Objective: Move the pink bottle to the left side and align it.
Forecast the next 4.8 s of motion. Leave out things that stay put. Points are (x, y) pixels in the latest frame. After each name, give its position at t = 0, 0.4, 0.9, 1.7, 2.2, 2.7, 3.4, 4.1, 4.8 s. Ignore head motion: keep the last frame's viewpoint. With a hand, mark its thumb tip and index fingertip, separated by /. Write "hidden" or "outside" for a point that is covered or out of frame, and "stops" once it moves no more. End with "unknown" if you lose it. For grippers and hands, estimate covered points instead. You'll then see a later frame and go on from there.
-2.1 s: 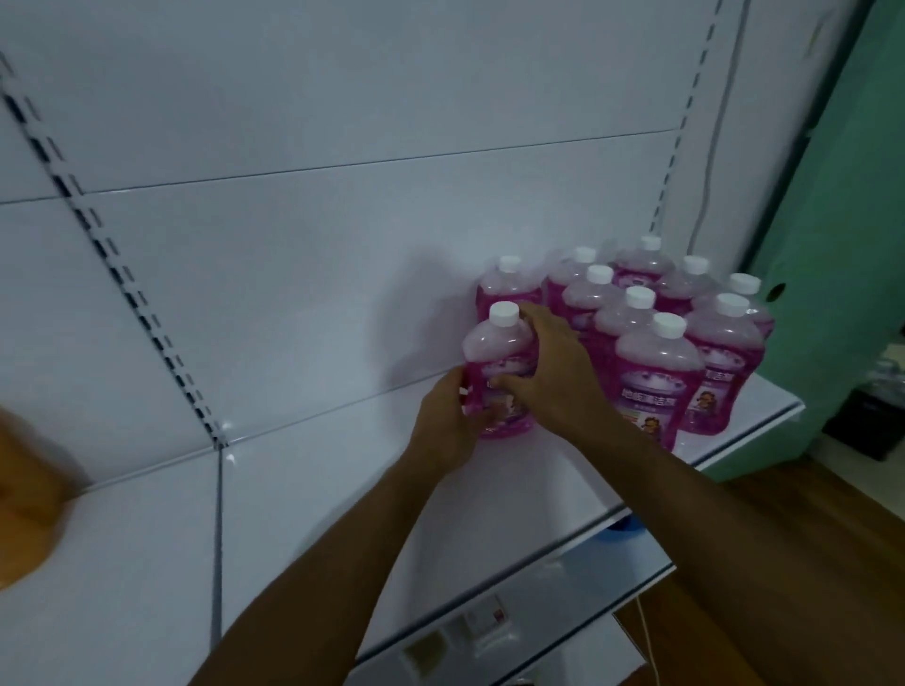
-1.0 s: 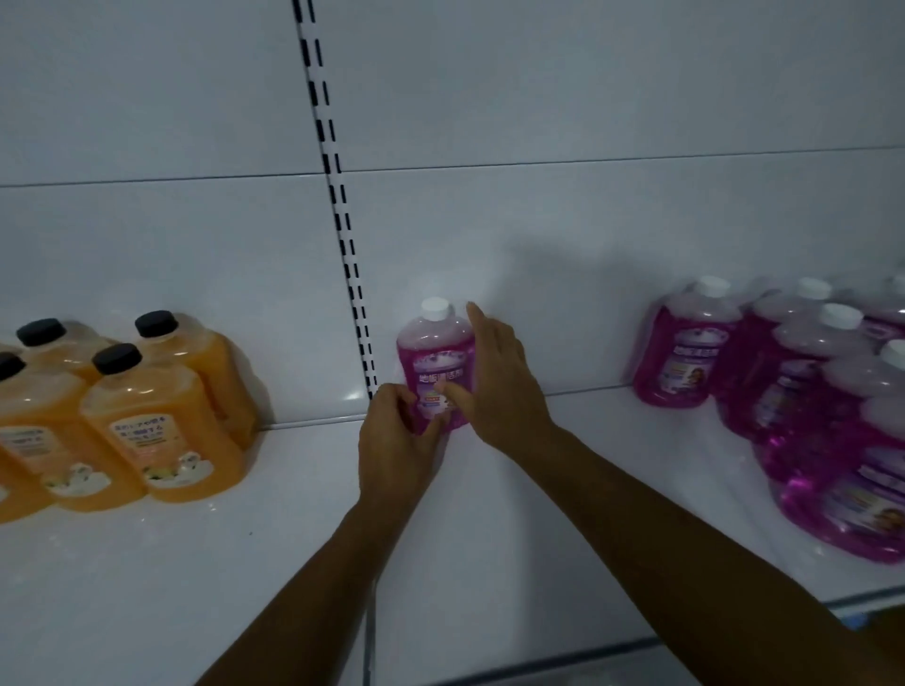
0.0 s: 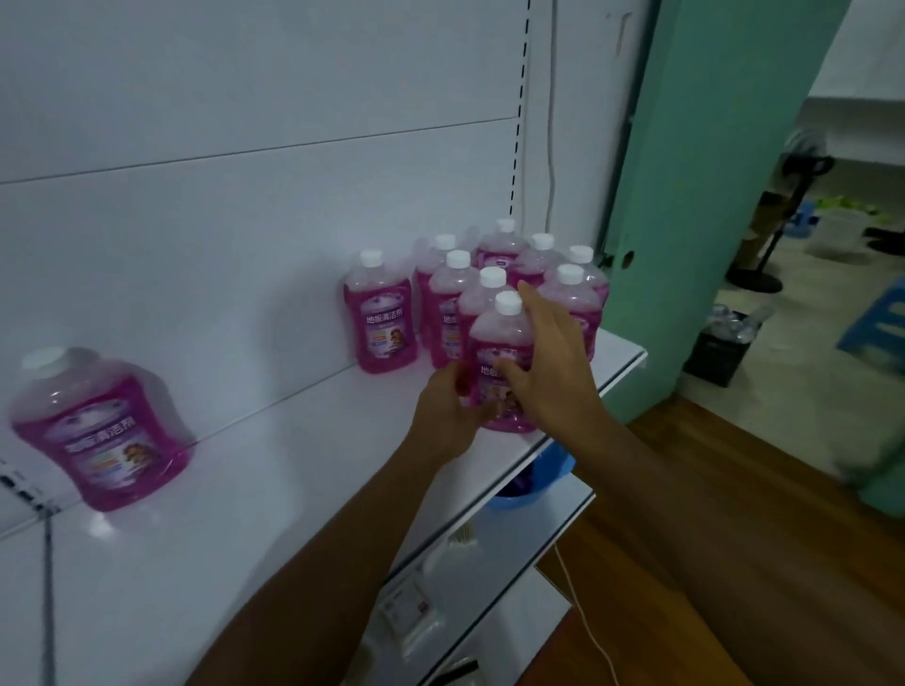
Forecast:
pink bottle with white cap: (502, 364) (393, 379) (134, 455) (103, 463) stops
pink bottle with white cap: (379, 314) (379, 314) (379, 314) (379, 314) (379, 314) (348, 335) (224, 440) (199, 390) (181, 365)
left hand: (501, 404)/(488, 372) (397, 413)/(365, 390) (157, 483)/(92, 469) (178, 510)/(153, 535) (340, 422)/(322, 403) (332, 417)/(311, 398) (249, 472)/(211, 453) (277, 440)/(219, 404) (345, 419)/(305, 388)
right hand: (495, 360)/(522, 285) (376, 376)/(382, 299) (102, 456)/(86, 362) (131, 435)/(148, 336) (360, 315)/(371, 246) (339, 339)/(339, 276) (211, 449)/(175, 364) (196, 393)/(167, 304) (298, 353)/(292, 267)

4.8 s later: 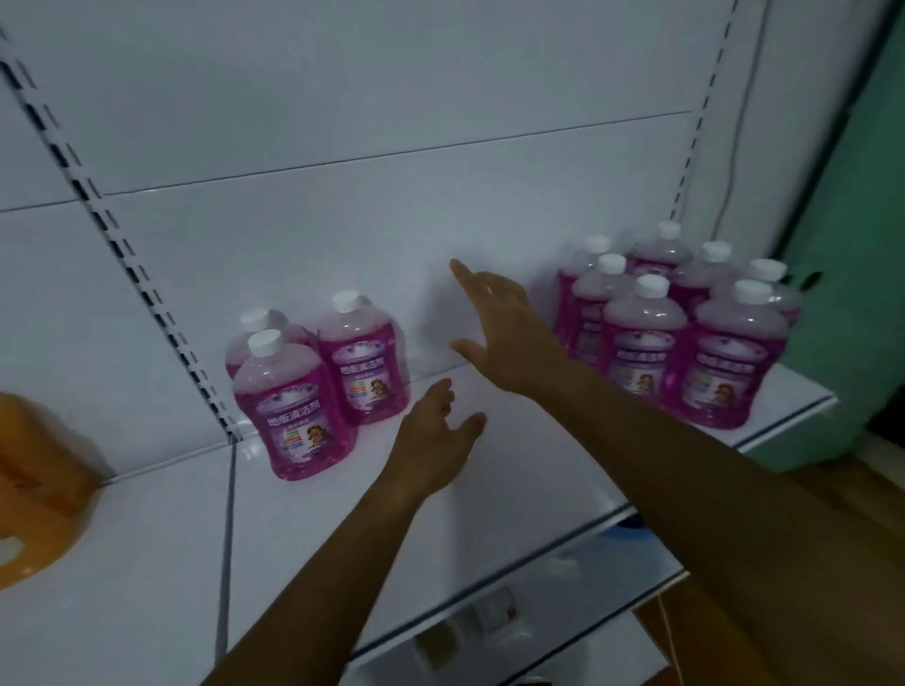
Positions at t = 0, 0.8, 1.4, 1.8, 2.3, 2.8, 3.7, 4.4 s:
pink bottle with white cap: (642, 342) (582, 359) (395, 385) (381, 375) stops
pink bottle with white cap: (595, 304) (595, 304) (595, 304) (595, 304) (595, 304) (595, 304) (532, 338) (461, 319)
left hand: (484, 408)/(449, 371) (584, 409)/(572, 370) (416, 441)/(385, 394) (408, 448)/(373, 399) (424, 435)/(399, 408) (585, 395)/(555, 355) (524, 387)/(503, 350) (484, 380)/(448, 343)
right hand: (452, 338)/(459, 257) (576, 355)/(590, 285) (381, 384)/(380, 311) (371, 371)/(364, 302) (384, 367)/(392, 279) (610, 314)/(628, 244) (502, 335)/(500, 276) (424, 327)/(414, 272)

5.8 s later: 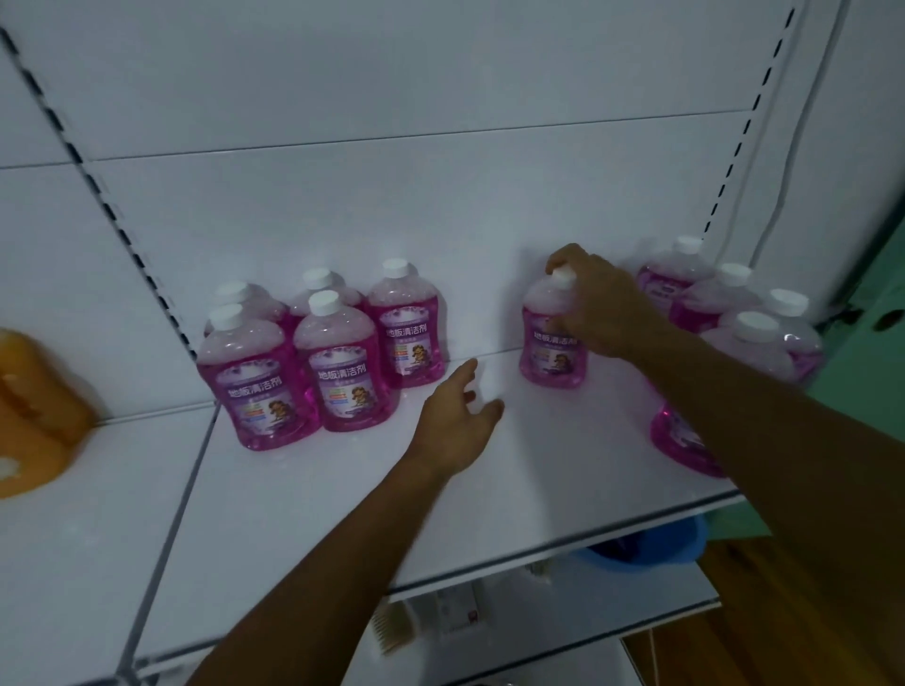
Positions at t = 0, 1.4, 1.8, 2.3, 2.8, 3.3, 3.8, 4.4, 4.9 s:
pink bottle with white cap: (554, 328) (413, 350) stops
pink bottle with white cap: (728, 389) (728, 389) (728, 389) (706, 393) (531, 335) (475, 315) (459, 319) (444, 280) (444, 280)
pink bottle with white cap: (789, 337) (789, 337) (789, 337) (789, 337) (789, 337) (789, 337) (789, 337) (760, 369) (705, 365)
left hand: (500, 395)/(472, 352) (441, 414)/(429, 393) (609, 433)/(593, 384) (691, 443)/(692, 386) (555, 386)/(529, 339) (521, 348)/(487, 314) (509, 373)/(493, 331) (676, 394)/(680, 360) (680, 391)/(693, 360)
right hand: (551, 321)/(551, 274) (409, 348)/(409, 265) (633, 343)/(652, 269) (693, 404)/(743, 326) (522, 333)/(533, 277) (468, 316)/(476, 264) (468, 315)/(482, 264) (695, 305)/(725, 258) (692, 351)/(706, 284)

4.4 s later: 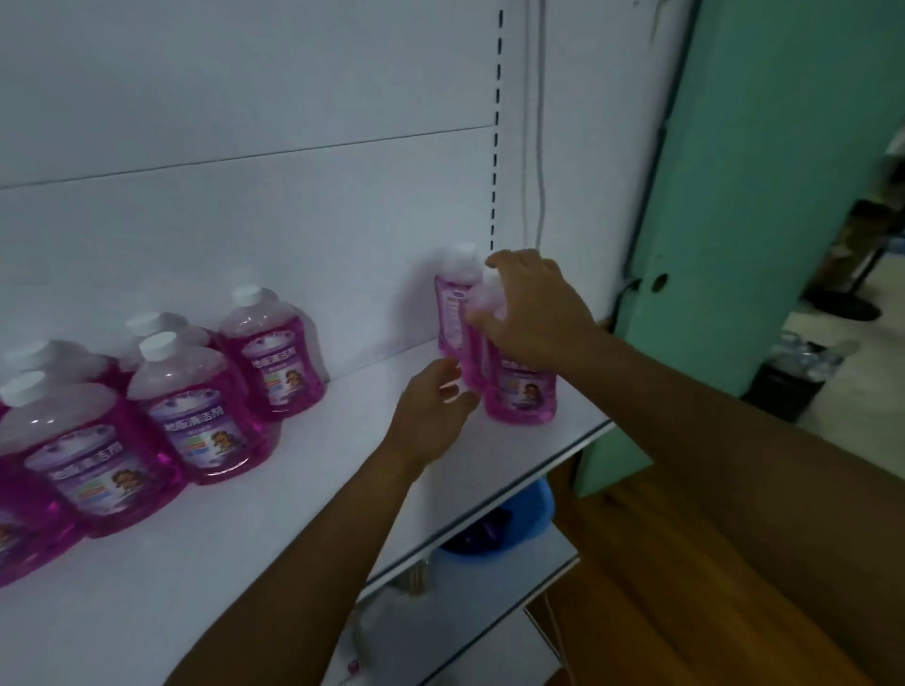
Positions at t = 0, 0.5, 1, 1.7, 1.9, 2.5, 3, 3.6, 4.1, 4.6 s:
pink bottle with white cap: (520, 361) (495, 363) (313, 376) (287, 374) stops
pink bottle with white cap: (484, 318) (484, 318) (484, 318) (484, 318) (484, 318) (504, 328) (428, 359) (396, 320) (358, 307) (362, 302)
left hand: (477, 394)/(476, 361) (480, 390)/(487, 359) (319, 410)/(304, 374) (357, 429)/(348, 411) (414, 403)/(390, 371) (502, 366)/(474, 333) (442, 389)/(420, 360) (389, 385)/(364, 364) (383, 374)/(355, 331) (431, 369)/(392, 344)
right hand: (468, 310)/(489, 262) (479, 352)/(479, 288) (302, 374)/(276, 309) (300, 369)/(284, 284) (388, 321)/(384, 259) (487, 330)/(501, 279) (407, 357)/(407, 309) (352, 323)/(365, 278) (327, 319)/(342, 287) (430, 280)/(430, 238)

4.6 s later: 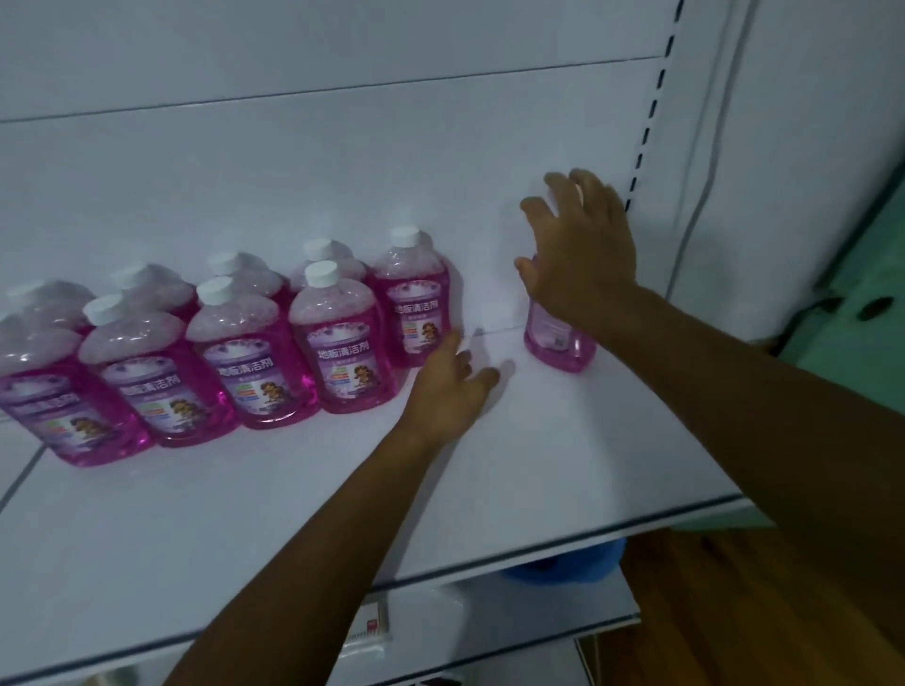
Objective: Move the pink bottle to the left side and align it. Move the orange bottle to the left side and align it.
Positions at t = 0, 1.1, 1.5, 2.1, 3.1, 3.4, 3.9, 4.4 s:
pink bottle with white cap: (561, 318) (455, 375) (438, 348) (427, 323) hidden hidden hidden hidden
left hand: (498, 366)/(465, 325) (482, 412)/(454, 365) (429, 395)/(405, 384) (437, 397)/(434, 381) outside outside outside outside
right hand: (523, 259)/(535, 205) (425, 320)/(441, 305) (414, 343)/(420, 285) (414, 333)/(426, 257) outside outside outside outside

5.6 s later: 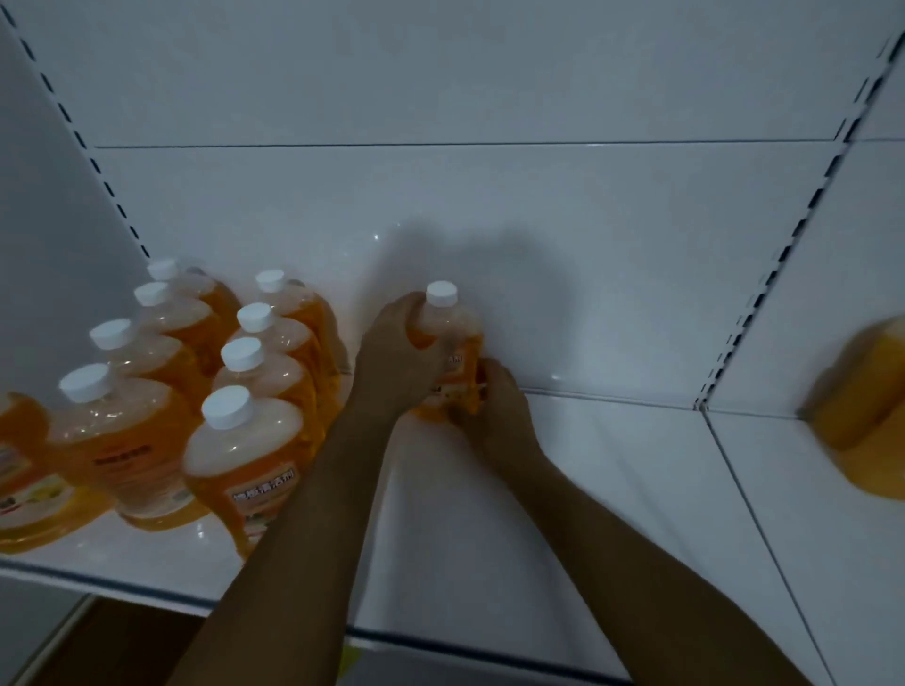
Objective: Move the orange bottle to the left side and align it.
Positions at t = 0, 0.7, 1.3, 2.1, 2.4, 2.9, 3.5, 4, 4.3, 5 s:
orange bottle with white cap: (445, 354) (634, 363) (633, 330) stops
orange bottle with white cap: (252, 474) (252, 474) (252, 474) (395, 442) (573, 394) (646, 395) stops
orange bottle with white cap: (269, 389) (269, 389) (269, 389) (269, 389) (269, 389) (269, 389) (269, 389) (275, 420) (372, 408) (553, 353)
left hand: (458, 323)/(427, 289) (655, 345)/(620, 292) (486, 431)/(472, 410) (406, 456)/(366, 412) (591, 402)/(547, 354) (662, 409)/(626, 360) (461, 433)/(441, 420) (291, 430)/(200, 389) (369, 408)/(343, 375) (560, 346)/(551, 312)
right hand: (438, 399)/(456, 375) (633, 413)/(645, 401) (448, 483)/(446, 443) (404, 495)/(425, 446) (563, 443)/(586, 401) (631, 443)/(657, 417) (453, 472)/(464, 437) (298, 485)/(308, 434) (360, 456)/(391, 419) (516, 432)/(545, 385)

